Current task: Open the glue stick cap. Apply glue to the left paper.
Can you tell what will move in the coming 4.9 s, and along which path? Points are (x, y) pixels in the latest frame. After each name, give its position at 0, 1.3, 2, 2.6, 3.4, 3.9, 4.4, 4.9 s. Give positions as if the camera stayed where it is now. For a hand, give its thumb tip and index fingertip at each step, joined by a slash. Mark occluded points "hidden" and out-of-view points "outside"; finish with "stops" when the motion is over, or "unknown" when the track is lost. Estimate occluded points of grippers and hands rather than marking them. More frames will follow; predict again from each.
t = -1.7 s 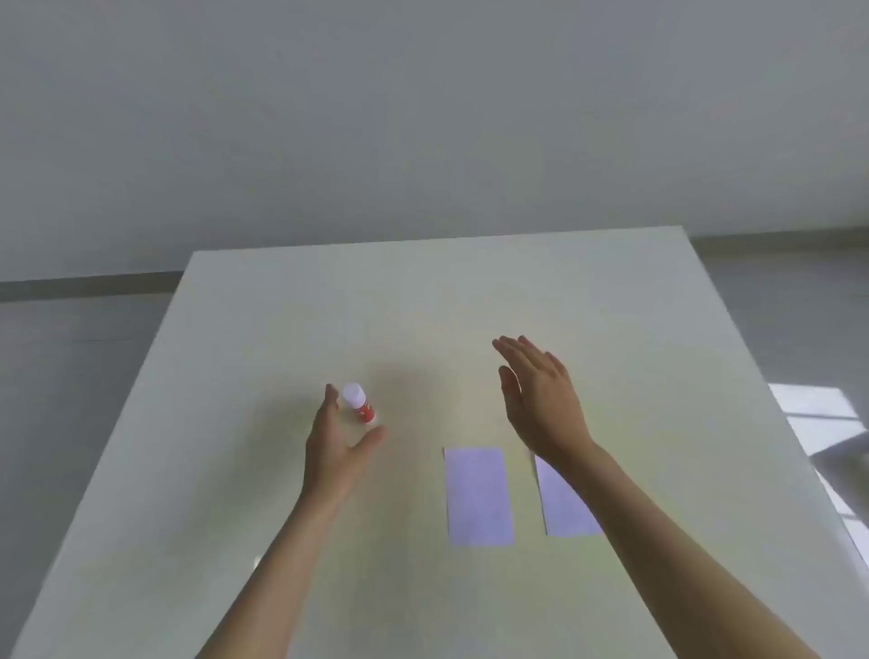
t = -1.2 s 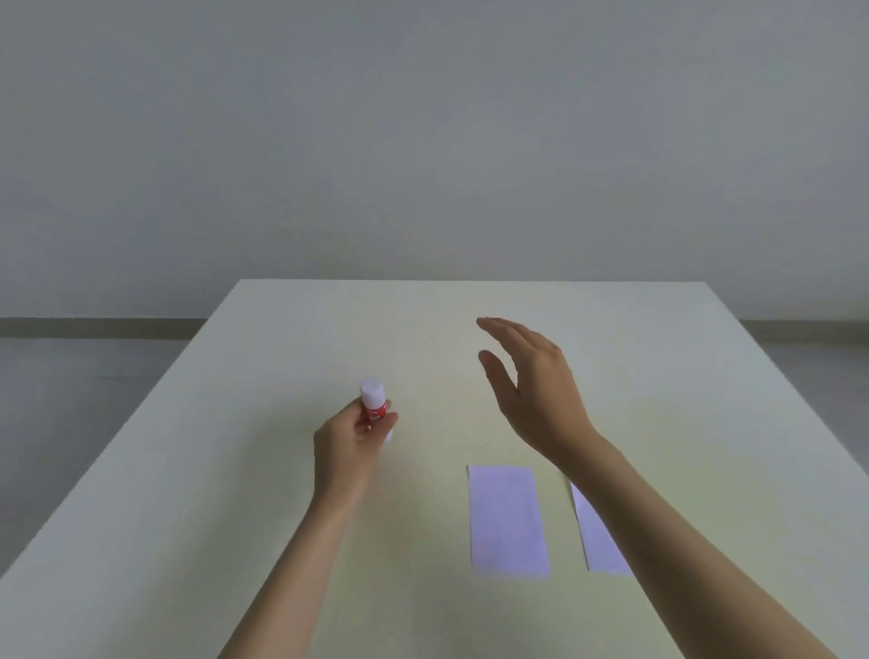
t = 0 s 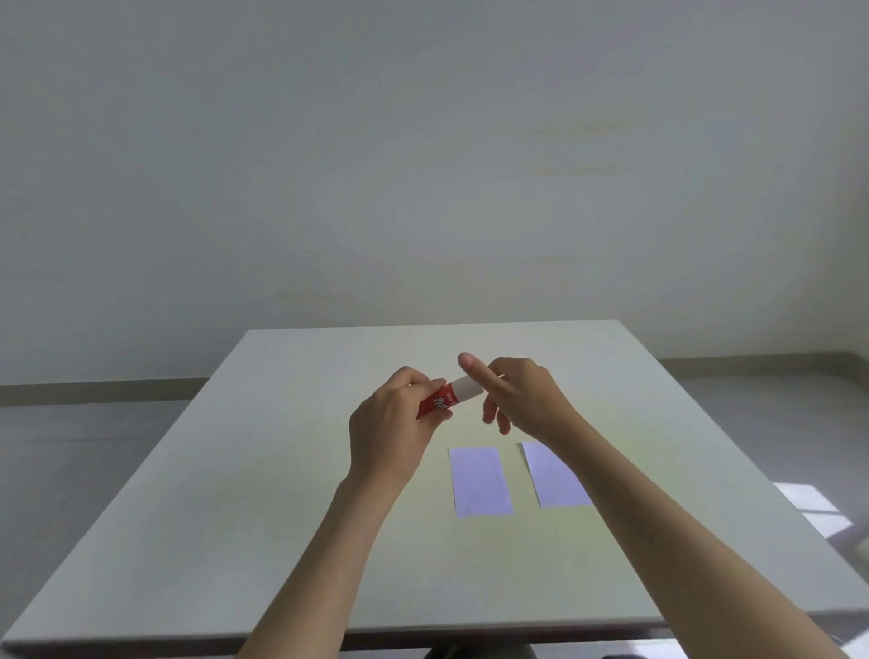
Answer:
red glue stick: (437, 401) (421, 409) (470, 417) (489, 430) (485, 429) (478, 435) (512, 430) (464, 438)
white glue stick cap: (467, 387) (590, 409) stops
left hand: (449, 406)/(442, 382) (420, 411)/(425, 409) (472, 416)/(476, 419) (477, 504)/(458, 437) (477, 506)/(455, 437) (477, 506)/(460, 439) (477, 507)/(454, 442) (477, 504)/(464, 440)
right hand: (457, 360)/(476, 396) (602, 407)/(596, 405) (481, 423)/(470, 431) (492, 419)/(492, 430) (489, 418)/(491, 428) (478, 426)/(481, 432) (510, 421)/(515, 426) (461, 433)/(466, 434)

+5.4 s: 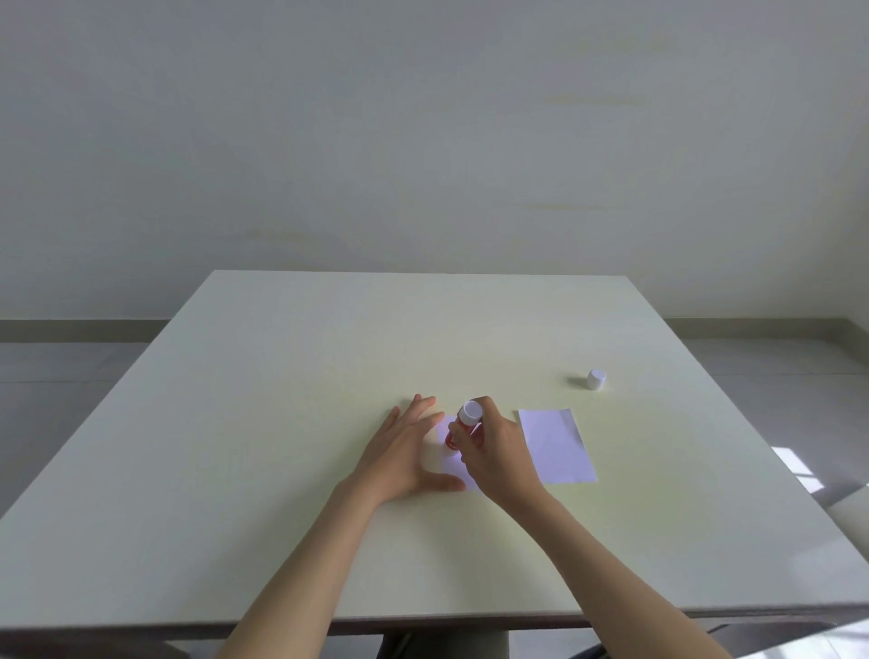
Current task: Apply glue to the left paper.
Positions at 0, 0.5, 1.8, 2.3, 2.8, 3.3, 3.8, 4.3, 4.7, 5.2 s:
red glue stick: (462, 427) (474, 444) (503, 419) (483, 418) (479, 416) (524, 413) (535, 403) (534, 406) (532, 402) (500, 407)
left hand: (465, 480)/(448, 409) (465, 482)/(440, 406) (466, 483)/(440, 406) (463, 480)/(440, 405) (464, 481)/(439, 407) (466, 482)/(440, 406) (464, 479)/(440, 405) (462, 476)/(440, 400) (464, 445)/(443, 385) (491, 417)/(496, 397)
right hand: (456, 422)/(461, 426) (470, 436)/(480, 441) (498, 419)/(505, 419) (480, 413)/(490, 419) (476, 410)/(485, 415) (524, 404)/(527, 412) (540, 391)/(533, 405) (540, 394)/(534, 405) (545, 387)/(538, 397) (510, 399)/(491, 404)

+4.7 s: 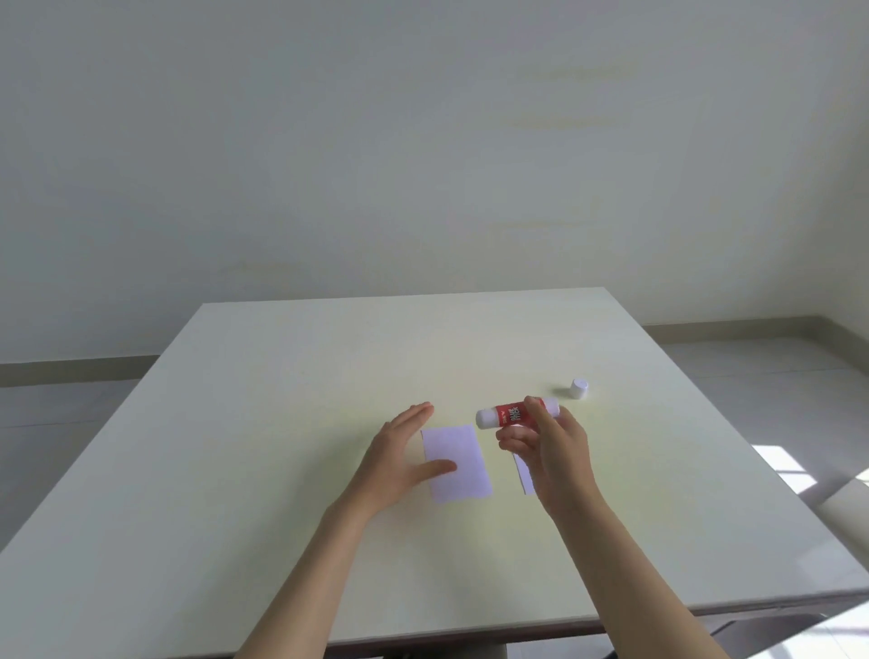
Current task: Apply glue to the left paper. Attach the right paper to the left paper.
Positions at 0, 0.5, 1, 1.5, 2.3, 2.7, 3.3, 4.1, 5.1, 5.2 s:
red glue stick: (515, 413) (484, 420) (441, 401) (360, 377) (364, 396) stops
lavender paper sheet: (525, 473) (525, 473) (525, 473) (525, 473) (522, 443) (505, 426) (460, 423) (456, 445) (462, 448) (464, 448)
left hand: (453, 460)/(430, 402) (475, 430)/(479, 411) (443, 400)/(445, 405) (357, 372)/(354, 356) (359, 398)/(352, 368) (337, 381)/(312, 359) (438, 411)/(439, 417) (427, 455)/(422, 465) (428, 463)/(418, 456) (428, 461)/(427, 444)
right hand: (527, 399)/(520, 408) (493, 412)/(476, 418) (493, 418)/(485, 422) (533, 429)/(561, 412) (570, 426)/(564, 426) (562, 405)/(557, 409) (495, 377)/(492, 380) (488, 441)/(485, 448) (486, 452)/(487, 450) (488, 451)/(487, 448)

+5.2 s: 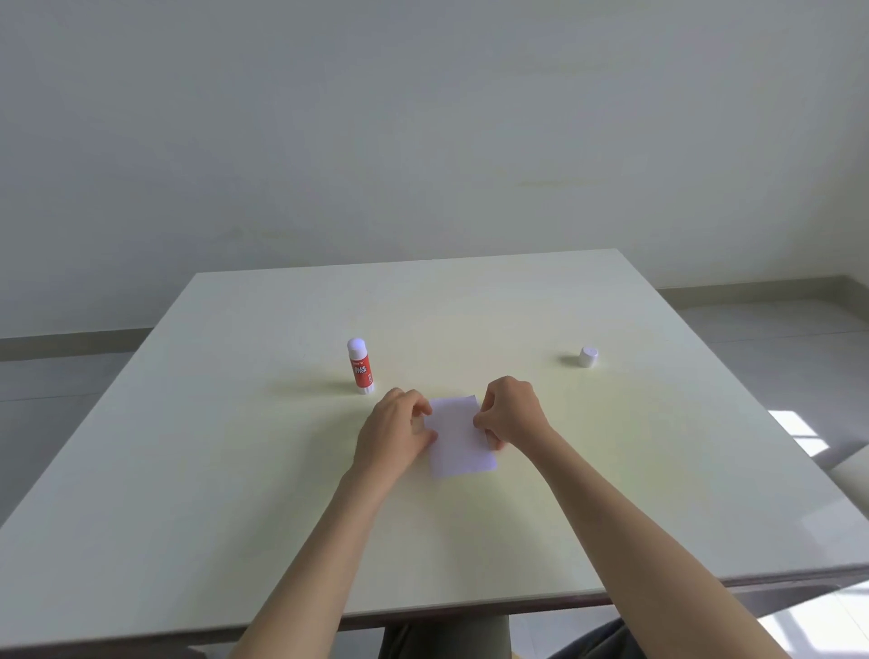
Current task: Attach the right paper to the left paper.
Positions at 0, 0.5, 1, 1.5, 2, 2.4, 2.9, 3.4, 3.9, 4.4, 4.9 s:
left hand: (430, 433)/(429, 416) (443, 468)/(440, 416) stops
right hand: (492, 423)/(491, 420) (495, 420)/(489, 418) (494, 477)/(466, 469) (489, 413)/(464, 406) (464, 412)/(435, 411) (507, 432)/(478, 431) (512, 486)/(478, 483) (491, 455)/(449, 454) (467, 436)/(435, 437) (502, 425)/(464, 423) (464, 399)/(431, 401)

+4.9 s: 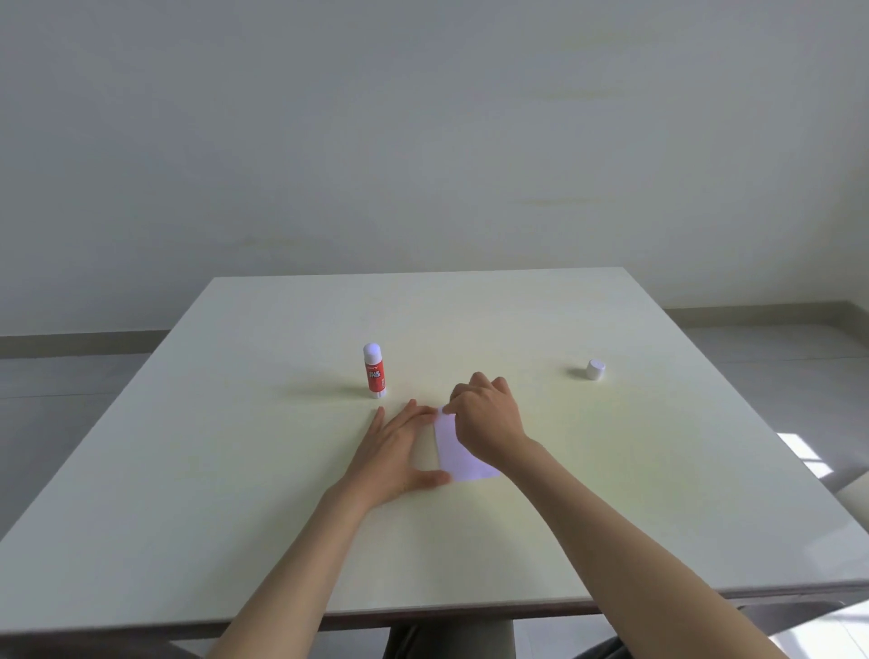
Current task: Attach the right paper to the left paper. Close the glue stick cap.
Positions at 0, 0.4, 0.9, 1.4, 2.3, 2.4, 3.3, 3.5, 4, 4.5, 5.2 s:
red glue stick: (375, 372) (375, 372) (375, 372) (375, 372) (376, 371) (379, 370) (428, 349) (428, 352) (427, 361) (432, 364) (374, 360)
white glue stick cap: (595, 370) (595, 370) (595, 370) (595, 370) (592, 370) (587, 369) (470, 339) (468, 344) (460, 352) (462, 356) (368, 336)
left hand: (452, 472)/(440, 409) (453, 471)/(440, 410) (458, 473)/(438, 408) (452, 465)/(436, 406) (385, 377)/(377, 373) (384, 375)/(381, 374) (432, 359)/(432, 334) (432, 364)/(433, 338) (434, 368)/(435, 349) (441, 371)/(440, 351) (377, 365)/(378, 364)
right hand: (474, 405)/(441, 407) (468, 427)/(446, 432) (487, 465)/(446, 464) (533, 459)/(498, 435) (599, 377)/(586, 359) (593, 375)/(581, 356) (471, 350)/(471, 331) (476, 356)/(470, 335) (451, 359)/(455, 334) (460, 327)/(486, 359) (501, 443)/(490, 413)

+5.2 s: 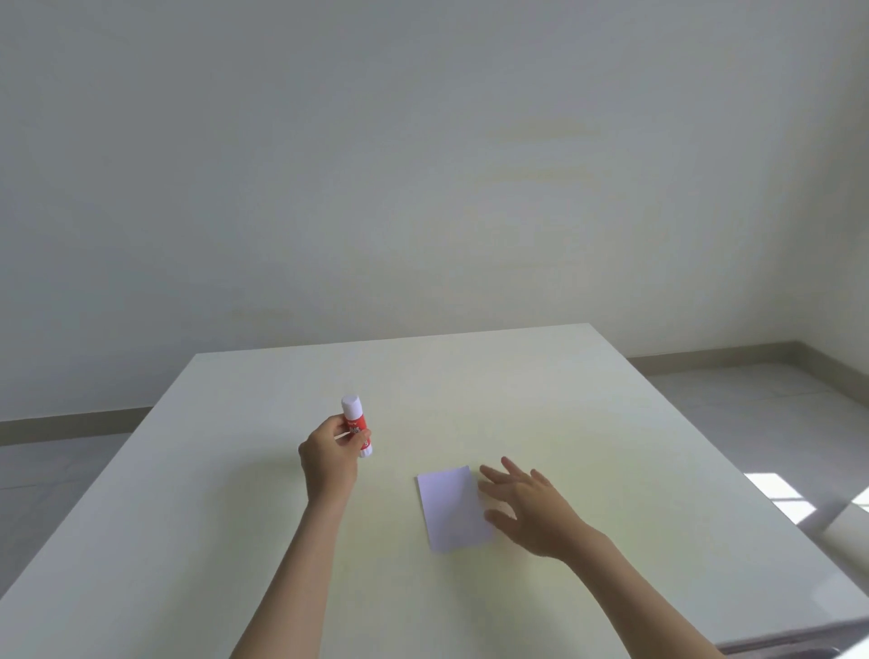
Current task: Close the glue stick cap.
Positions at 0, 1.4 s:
right hand: (488, 506)/(475, 476) (461, 555)/(479, 542)

